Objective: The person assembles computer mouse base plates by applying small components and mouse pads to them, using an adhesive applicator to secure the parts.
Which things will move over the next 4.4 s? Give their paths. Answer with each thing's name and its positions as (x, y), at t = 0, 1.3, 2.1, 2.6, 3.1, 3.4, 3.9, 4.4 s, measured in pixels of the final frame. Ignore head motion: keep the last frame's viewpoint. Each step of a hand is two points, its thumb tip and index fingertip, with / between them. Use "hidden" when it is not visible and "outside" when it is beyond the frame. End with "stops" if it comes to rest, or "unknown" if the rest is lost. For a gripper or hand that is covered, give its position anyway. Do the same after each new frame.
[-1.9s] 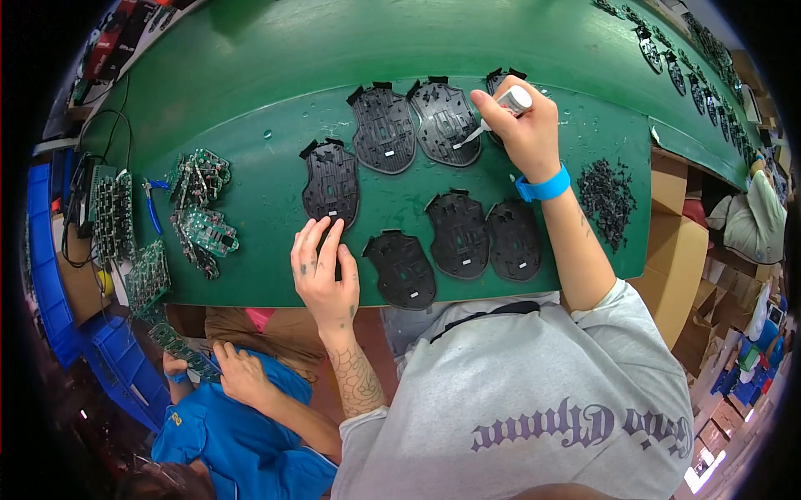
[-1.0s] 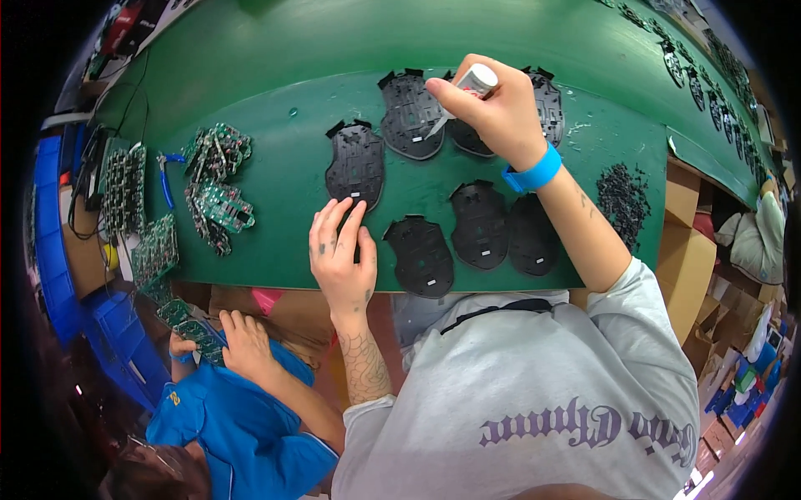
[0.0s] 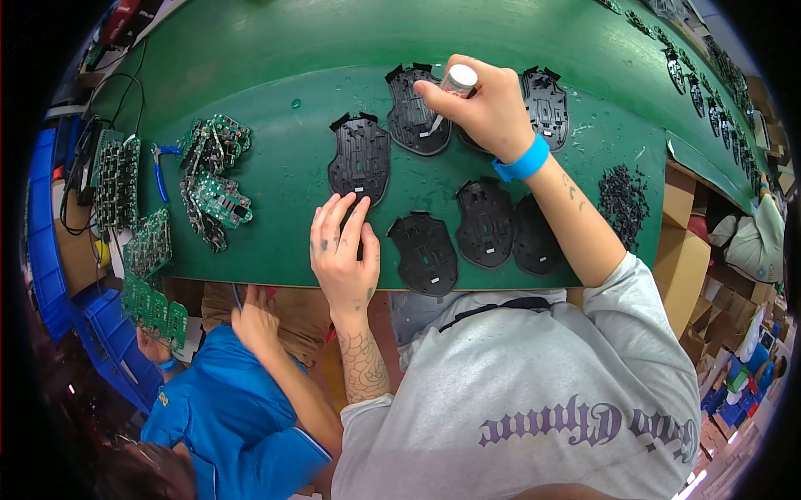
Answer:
white glue bottle: (456, 85) (360, 140) (481, 248) (473, 251) (551, 225) (550, 221) (550, 221) (606, 233)
left hand: (362, 225)/(366, 199) (365, 223)/(366, 200) (439, 299)/(455, 289) (438, 299)/(454, 284) (475, 318)/(501, 305) (496, 303)/(512, 270) (494, 298)/(512, 271) (517, 301)/(541, 276)
right hand: (418, 85)/(450, 93) (330, 157)/(353, 136) (449, 242)/(478, 245) (438, 250)/(467, 248) (521, 204)/(542, 221) (517, 203)/(536, 216) (516, 203)/(534, 216) (580, 211)/(589, 232)

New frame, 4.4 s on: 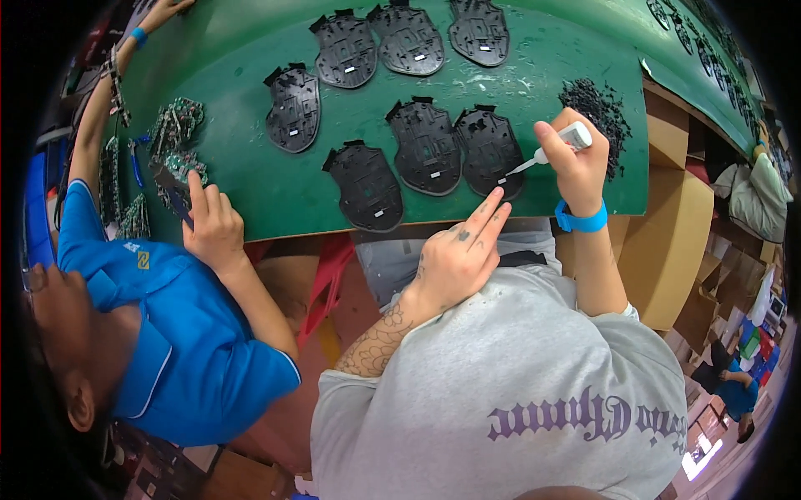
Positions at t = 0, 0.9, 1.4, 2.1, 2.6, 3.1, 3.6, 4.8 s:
white glue bottle: (567, 140) (601, 118) (594, 36) (590, 44) stops
black mouse base plate: (489, 152) (489, 152) (489, 152) (464, 222) (491, 221) (498, 207) (513, 178) (570, 170)
left hand: (486, 240)/(507, 207) (469, 217)/(494, 187) (459, 150)/(462, 111) (442, 206)/(420, 159) (471, 206)/(458, 162) (479, 191)/(462, 147) (491, 168)/(474, 121) (540, 169)/(535, 124)
right hand: (535, 124)/(553, 148) (567, 112)/(571, 107) (578, 47)/(579, 37) (609, 154)/(613, 150) (597, 175)/(605, 170) (583, 168)/(584, 158) (581, 164)/(575, 158) (569, 162)/(556, 154)

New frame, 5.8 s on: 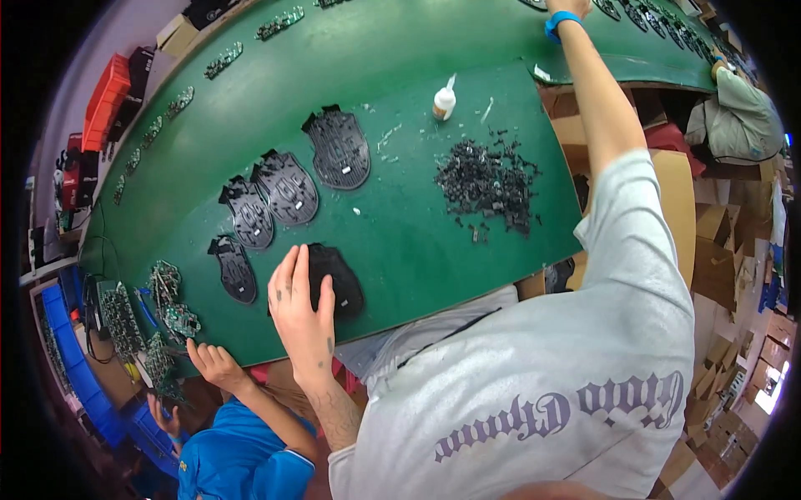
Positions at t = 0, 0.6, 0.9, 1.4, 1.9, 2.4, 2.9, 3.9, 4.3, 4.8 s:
black mouse base plate: (334, 281) (356, 288) (373, 292) (396, 265) (541, 84) outside outside stops
black mouse base plate: (338, 147) (338, 147) (338, 147) (338, 147) (338, 147) (360, 148) (392, 163) (394, 270) (412, 267) (433, 247)
left hand: (322, 278)/(302, 247) (335, 279)/(314, 253) (352, 279)/(322, 251) (390, 261)/(360, 235) (367, 171)/(336, 132) (356, 141)/(320, 113) (382, 144)/(353, 118) (384, 254)/(347, 236) (405, 251)/(369, 233) (433, 233)/(401, 195)
right hand: outside (488, 237)/(479, 231) (478, 237)/(478, 230) (426, 258)/(427, 246) (561, 86)/(555, 70) outside (504, 156)/(501, 150) (426, 255)/(428, 247) (438, 241)/(443, 217) (461, 224)/(459, 188)

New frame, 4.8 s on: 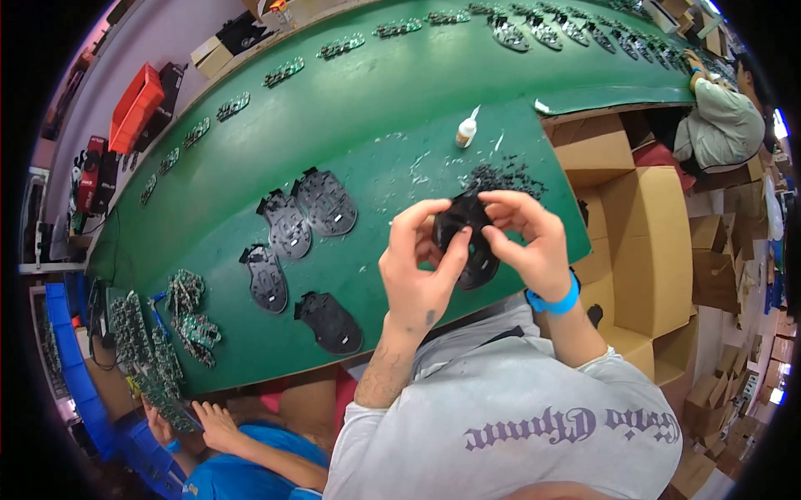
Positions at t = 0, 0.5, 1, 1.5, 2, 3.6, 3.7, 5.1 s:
black mouse base plate: (468, 240) (532, 74) (462, 49) (478, 42) stops
black mouse base plate: (329, 321) (329, 321) (330, 329) (324, 328) (331, 338) (463, 274) (463, 273) (436, 50)
left hand: (463, 235)/(438, 201) (306, 324)/(282, 309) (309, 329)/(289, 319) (306, 314)/(283, 302) (303, 324)/(268, 311) (455, 269)/(427, 237) (455, 268)/(426, 237) (385, 313)/(372, 289)
right hand: (485, 230)/(482, 199) (546, 67)/(545, 60) (469, 43)/(483, 40) (528, 142)/(530, 140) (529, 241)/(534, 233) (503, 257)/(503, 250) (504, 255)/(504, 247) (441, 46)/(449, 42)

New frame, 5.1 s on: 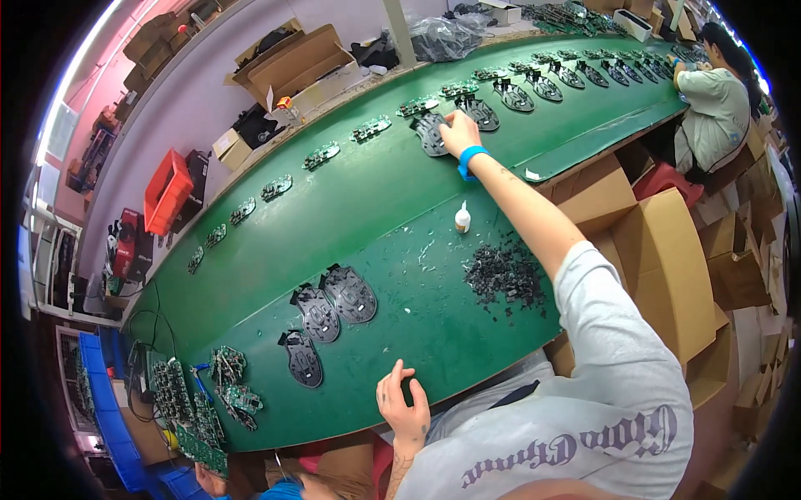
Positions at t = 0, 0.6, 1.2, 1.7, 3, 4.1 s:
black mouse base plate: (349, 294) (349, 294) (349, 294) (349, 294) (424, 359) (449, 353)
left hand: (411, 380)/(398, 360) (412, 381)/(411, 366) (412, 379)/(412, 365) (344, 305)/(332, 284) (403, 343)/(385, 329) (445, 358)/(419, 327)
right hand: (439, 125)/(445, 118) (470, 118)/(456, 101) (487, 125)/(463, 111) (558, 223)/(565, 242) (535, 271)/(535, 264) (459, 343)/(449, 332)

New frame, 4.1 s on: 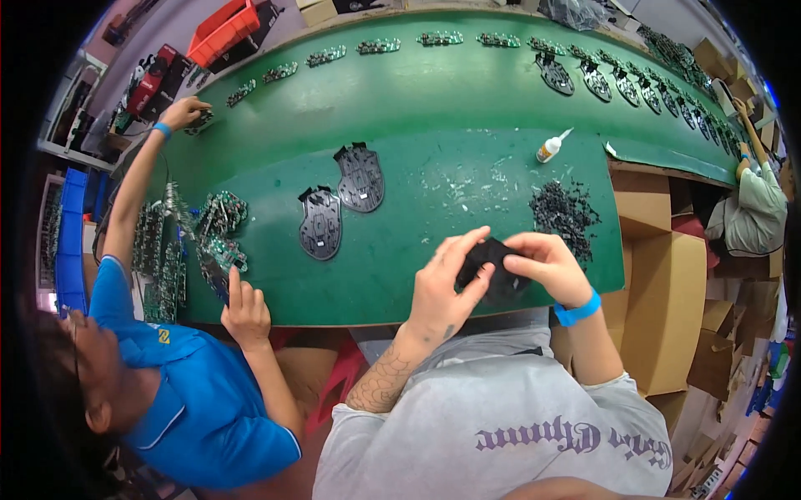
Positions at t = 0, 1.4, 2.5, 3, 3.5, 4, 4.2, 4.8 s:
black mouse base plate: (494, 270) (529, 76) stops
black mouse base plate: (360, 177) (360, 177) (433, 248) (420, 267) (417, 265) (444, 271) (428, 270) (483, 79)
left hand: (491, 272)/(481, 227) (314, 202)/(305, 180) (420, 228)/(407, 210) (406, 253)/(397, 236) (409, 258)/(393, 237) (438, 262)/(426, 234) (428, 258)/(393, 210) (323, 274)/(299, 258)
right hand: (507, 263)/(499, 249) (591, 179)/(587, 181) (527, 256)/(518, 248) (486, 255)/(487, 251) (457, 262)/(461, 255) (460, 256)/(456, 241) (455, 243)/(446, 231) (494, 79)/(506, 80)

